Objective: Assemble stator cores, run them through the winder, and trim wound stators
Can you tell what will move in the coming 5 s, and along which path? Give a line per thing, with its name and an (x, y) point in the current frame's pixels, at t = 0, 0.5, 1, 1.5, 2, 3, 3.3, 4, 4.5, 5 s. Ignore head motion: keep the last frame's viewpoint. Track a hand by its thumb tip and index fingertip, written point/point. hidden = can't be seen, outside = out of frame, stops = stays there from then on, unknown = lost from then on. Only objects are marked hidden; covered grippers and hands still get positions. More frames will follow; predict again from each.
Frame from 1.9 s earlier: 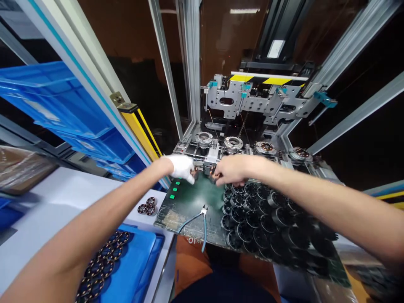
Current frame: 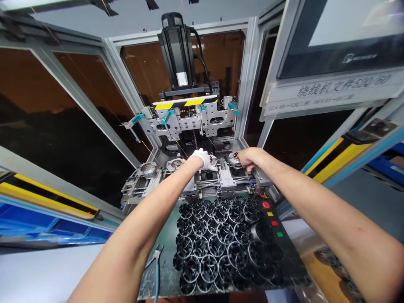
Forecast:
copper-wound stator: (190, 168) (160, 183) (135, 250) (134, 238) (129, 236) stops
copper-wound stator: (213, 182) (181, 213) (139, 253) (142, 238) stops
unwound stator with black caps: hidden hidden hidden hidden hidden (204, 248) (160, 184) (137, 170) (136, 198) (96, 259)
unwound stator with black caps: hidden hidden hidden hidden (251, 267) (275, 254) (212, 183) (191, 169) (169, 193) (138, 240)

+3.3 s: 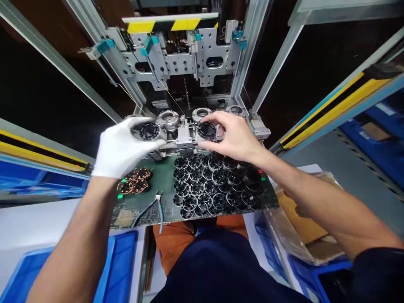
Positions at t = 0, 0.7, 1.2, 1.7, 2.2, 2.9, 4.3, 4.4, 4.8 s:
unwound stator with black caps: (148, 132) (119, 118) (124, 143) (90, 187) (85, 199) (114, 106) (131, 121) (134, 121) (132, 119)
unwound stator with black caps: (208, 131) (183, 119) (163, 137) (138, 167) (142, 176) (161, 104) (167, 117) stops
left hand: (165, 140)/(152, 121) (132, 128)/(118, 107) (129, 152)/(121, 129) (102, 206)/(90, 172) (104, 222)/(83, 186) (125, 115)/(116, 100) (147, 132)/(135, 114) (147, 130)/(132, 113) (199, 183)/(196, 169)
right hand: (201, 143)/(201, 123) (175, 129)/(175, 105) (149, 154)/(156, 126) (108, 195)/(133, 146) (110, 209)/(139, 159) (162, 116)/(154, 100) (168, 133)/(161, 114) (172, 133)/(164, 112) (256, 178)/(254, 164)

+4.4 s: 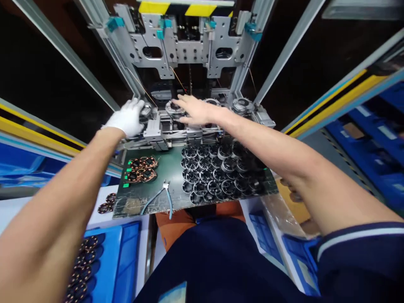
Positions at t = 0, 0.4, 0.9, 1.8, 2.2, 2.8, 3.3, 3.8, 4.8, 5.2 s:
unwound stator with black caps: hidden hidden hidden hidden (227, 170) (221, 157) (192, 116) (188, 100) (242, 139) (234, 106)
unwound stator with black caps: hidden (265, 161) (266, 169) (256, 163) (255, 164) (234, 165) (244, 106) (244, 103) (273, 134) (268, 99)
left hand: (157, 118)/(139, 100) (214, 169)/(212, 155) (239, 171)/(238, 161) (230, 171)/(227, 161) (232, 171)/(229, 165) (217, 161)/(225, 152) (202, 127)/(192, 107) (199, 106)/(187, 87) (253, 160)/(238, 125) (245, 119)/(237, 89)
right hand: (183, 122)/(175, 101) (267, 164)/(265, 152) (257, 169)/(259, 166) (248, 170)/(251, 165) (246, 174)/(249, 164) (232, 172)/(235, 171) (238, 119)/(240, 103) (239, 110)/(237, 95) (272, 148)/(267, 120) (263, 113)/(260, 86)

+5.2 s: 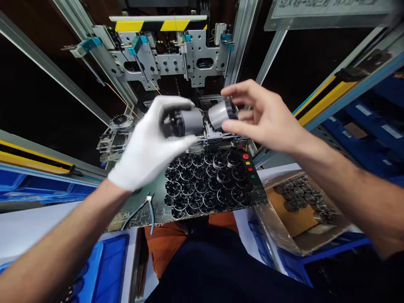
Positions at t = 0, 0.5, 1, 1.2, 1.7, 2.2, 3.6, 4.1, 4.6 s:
unwound stator with black caps: (187, 123) (190, 107) (194, 109) (194, 115) (193, 112) stops
unwound stator with black caps: (223, 114) (228, 104) (226, 106) (224, 113) (225, 111) stops
left hand: (201, 136)/(192, 105) (193, 117)/(192, 101) (197, 122)/(197, 104) (199, 132)/(200, 108) (132, 136)/(121, 112) (132, 185)/(120, 155) unknown
right hand: (219, 128)/(219, 100) (222, 116)/(224, 102) (225, 113)/(221, 103) (229, 122)/(218, 103) (227, 124)/(222, 106) (233, 174)/(231, 170) (231, 143)/(219, 134) (228, 130)/(220, 107) (195, 127)/(188, 108)

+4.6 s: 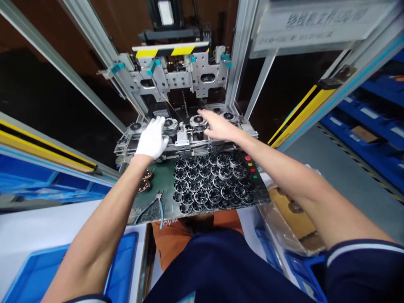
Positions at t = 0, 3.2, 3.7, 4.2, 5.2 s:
pair of steel stator cores: hidden (295, 202) (300, 196) (296, 200) (252, 265)

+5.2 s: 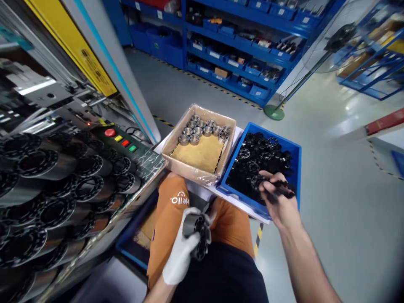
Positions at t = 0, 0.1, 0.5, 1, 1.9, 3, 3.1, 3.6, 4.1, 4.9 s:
pair of steel stator cores: (197, 231) (201, 228) (185, 251) (189, 249) (194, 253) (186, 244) (188, 238) (196, 235) (193, 234) (201, 232)
handful of black plastic end caps: (275, 189) (274, 225) (233, 246) (221, 253) (220, 261) (231, 265) (226, 267) (220, 265) (215, 262) (234, 239)
left hand: (198, 229)/(199, 214) (214, 242)/(201, 214) (203, 242)/(185, 231) (205, 252)/(194, 225) (177, 246)/(189, 225) (168, 227)/(184, 216) (158, 218)/(186, 211) (177, 209)/(192, 208) (174, 210)/(188, 208) (184, 208)/(201, 215)
right hand: (264, 184)/(269, 186) (251, 214)/(258, 212) (213, 239)/(212, 220) (205, 256)/(198, 230) (197, 257)/(197, 233) (207, 266)/(214, 258) (207, 257)/(208, 251) (201, 258)/(199, 238) (198, 257)/(189, 237) (219, 221)/(226, 230)

